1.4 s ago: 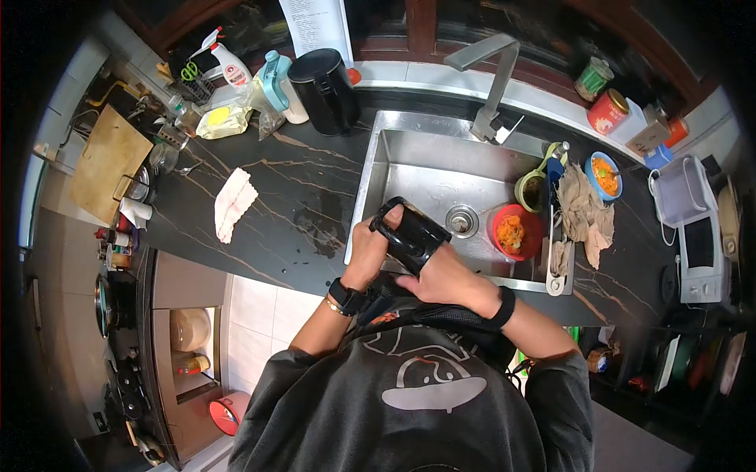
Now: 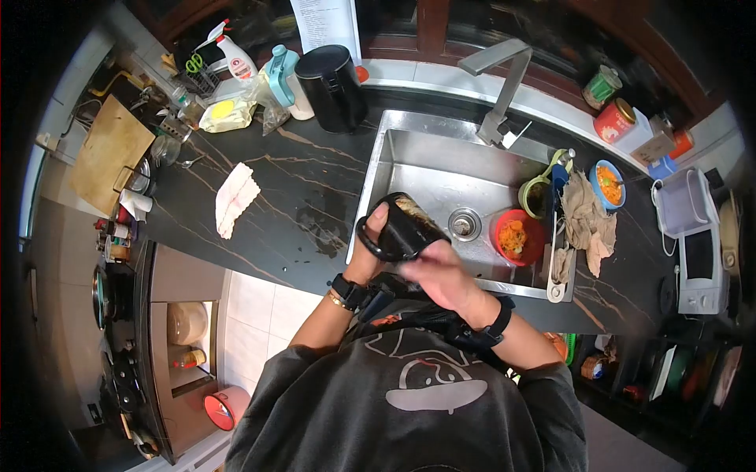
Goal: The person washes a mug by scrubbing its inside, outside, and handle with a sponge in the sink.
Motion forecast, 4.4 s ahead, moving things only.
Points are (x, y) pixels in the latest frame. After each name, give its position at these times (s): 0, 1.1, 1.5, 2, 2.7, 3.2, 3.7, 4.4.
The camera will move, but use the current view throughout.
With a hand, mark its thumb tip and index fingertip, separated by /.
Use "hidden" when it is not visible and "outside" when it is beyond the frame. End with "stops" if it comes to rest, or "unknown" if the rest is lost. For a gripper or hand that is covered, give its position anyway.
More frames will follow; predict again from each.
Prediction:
black mug with gold print: (405, 230) (401, 254) (379, 255) (447, 237) (462, 235) (420, 245) (417, 245) (413, 237)
left hand: (379, 198)/(406, 202) (381, 218)/(395, 237) (358, 218)/(373, 242) (419, 199)/(439, 213) (441, 196)/(452, 212) (399, 210)/(418, 222) (399, 208)/(408, 228) (390, 205)/(406, 209)
right hand: (403, 267)/(387, 237) (379, 305)/(378, 265) (383, 292)/(372, 261) (442, 284)/(425, 257) (458, 289)/(444, 244) (403, 285)/(394, 243) (428, 291)/(408, 263) (405, 285)/(399, 243)

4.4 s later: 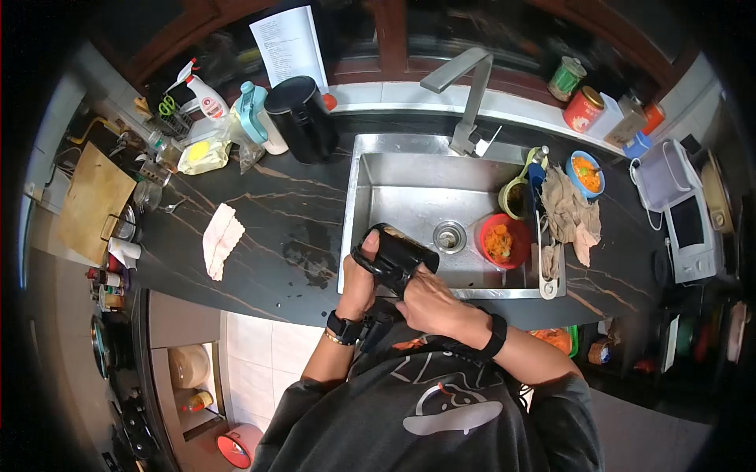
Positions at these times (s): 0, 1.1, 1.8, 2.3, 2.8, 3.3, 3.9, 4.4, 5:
black mug with gold print: (398, 260) (398, 257) (397, 259) (401, 261) (404, 266) (404, 267) (422, 266) (415, 263) (415, 267)
left hand: (371, 232)/(388, 232) (372, 229)/(387, 234) (374, 227)/(388, 238) (376, 227)/(390, 247) (379, 238)/(390, 242) (374, 230)/(398, 233) (406, 237)/(412, 250) (387, 230)/(407, 237) (389, 233)/(410, 236)
right hand: (397, 307)/(386, 268) (410, 293)/(393, 267) (393, 312)/(382, 281) (418, 293)/(396, 270) (416, 298)/(392, 269) (403, 315)/(391, 291) (431, 295)/(413, 274) (425, 293)/(408, 264) (420, 314)/(407, 291)

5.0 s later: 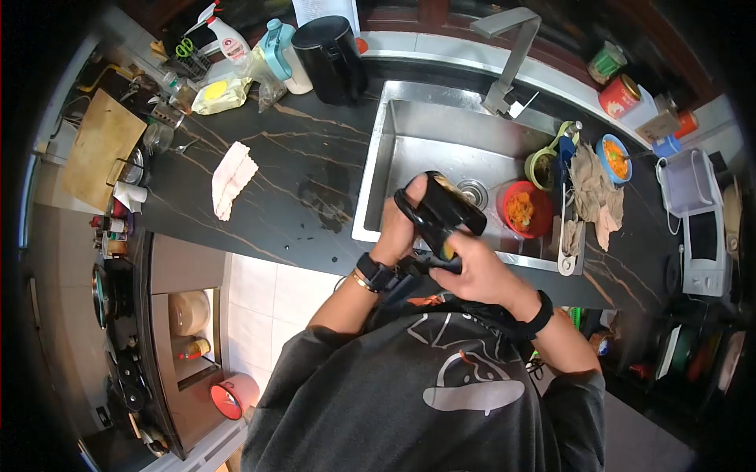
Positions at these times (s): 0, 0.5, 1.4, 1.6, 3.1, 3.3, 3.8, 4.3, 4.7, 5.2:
black mug with gold print: (443, 215) (442, 213) (447, 223) (452, 225) (457, 216) (462, 216) (461, 231) (465, 228) (459, 225) (463, 216)
yellow and green sponge: (448, 250) (493, 244) (562, 234) (547, 263) hidden hidden hidden hidden hidden hidden
left hand: (419, 174)/(440, 182) (404, 170)/(444, 187) (409, 189)/(462, 199) (408, 186)/(463, 197) (443, 197)/(441, 153) (447, 219)/(445, 161) (436, 186)/(457, 180) (438, 177)/(466, 178) (433, 180)/(459, 185) (453, 213)/(451, 165)
right hand: (443, 266)/(433, 239) (499, 263)/(494, 247) (546, 246)/(576, 233) (534, 270)/(558, 268) (450, 247)/(441, 209) (463, 239)/(452, 201) (444, 265)/(438, 232) (442, 283)/(438, 253) (458, 256)/(448, 242) (450, 280)/(438, 234)

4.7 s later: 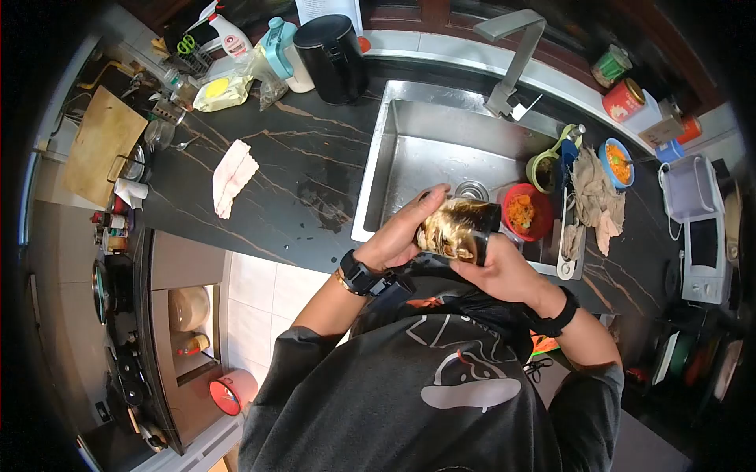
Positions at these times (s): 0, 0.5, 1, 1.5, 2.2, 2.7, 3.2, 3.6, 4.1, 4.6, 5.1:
black mug with gold print: (458, 230) (463, 223) (460, 230) (460, 227) (453, 218) (446, 230) (437, 218) (450, 225) (460, 207) (448, 206) (449, 214)
yellow and green sponge: hidden hidden hidden hidden hidden hidden (526, 221) (486, 247) (498, 204) (474, 234) (470, 202)
left hand: (433, 185)/(459, 189) (452, 220)/(452, 170) (447, 202)/(460, 186) (447, 193)/(463, 191) (439, 203)/(447, 168) (427, 188)/(446, 188) (421, 199)/(433, 167) (439, 202)/(451, 173) (463, 187)/(467, 175) (414, 176)/(441, 162) (440, 191)/(437, 165)
right hand: (456, 262)/(447, 247) (448, 288)/(437, 240) (442, 290)/(426, 240) (437, 276)/(441, 233) (439, 256)/(432, 215) (462, 250)/(444, 236) (530, 218)/(532, 195) (491, 235)/(472, 201) (478, 217)/(495, 183) (478, 262)/(478, 220) (474, 217)/(474, 169)

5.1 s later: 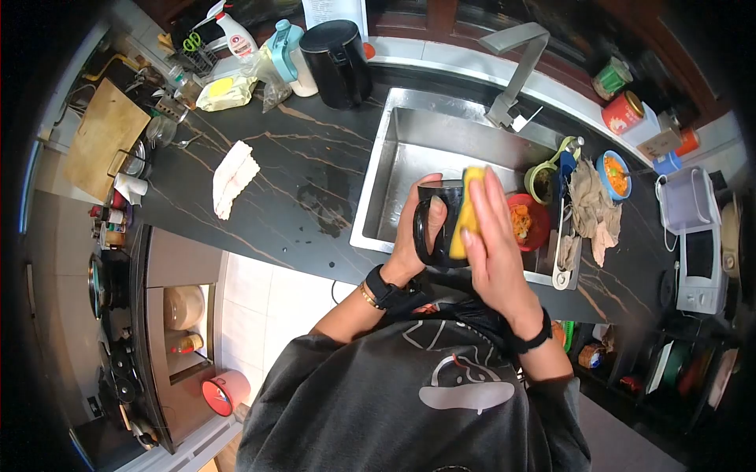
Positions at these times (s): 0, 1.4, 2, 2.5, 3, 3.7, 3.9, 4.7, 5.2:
black mug with gold print: (449, 223) (448, 221) (451, 223) (444, 217) (447, 223) (453, 223) (458, 229) (462, 231) (452, 224)
yellow and green sponge: (470, 212) (470, 220) (474, 223) (460, 248) (470, 222) (485, 225) (493, 199) (495, 185) (488, 236)
left hand: (441, 200)/(439, 174) (428, 180)/(459, 176) (412, 176)/(470, 184) (405, 176)/(461, 180) (417, 179)/(461, 183) (416, 175)/(471, 183) (423, 175)/(474, 181) (433, 181)/(472, 186) (403, 178)/(455, 166)
right hand: (474, 226)/(475, 180) (478, 225)/(473, 189) (482, 229)/(476, 190) (465, 256)/(459, 219) (476, 230)/(475, 188) (488, 232)/(501, 188) (497, 212)/(508, 167) (506, 194)/(515, 157) (498, 229)/(489, 210)

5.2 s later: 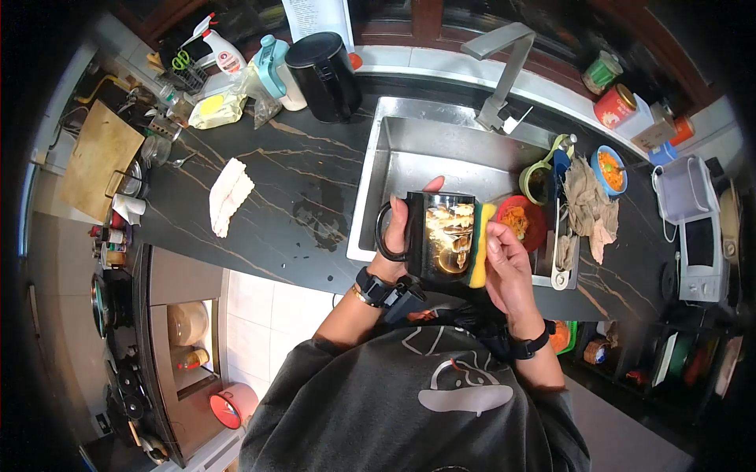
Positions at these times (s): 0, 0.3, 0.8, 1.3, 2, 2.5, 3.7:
black mug with gold print: (443, 236) (454, 242) (496, 225) (484, 217) (469, 222) (466, 225) (462, 222)
yellow and green sponge: (481, 245) (492, 256) (526, 263) (501, 246) (488, 229) (488, 206) (487, 206)
left hand: (391, 194)/(444, 177) (403, 187)/(472, 190) (446, 207)/(458, 206) (483, 234)/(459, 184) (467, 217)/(459, 191) (460, 210)/(442, 184) (455, 209)/(453, 191)
right hand: (490, 238)/(481, 219) (504, 230)/(472, 210) (532, 225)/(505, 206) (521, 224)/(520, 193) (499, 200)/(513, 166) (489, 186)/(498, 159) (492, 182)/(501, 157)

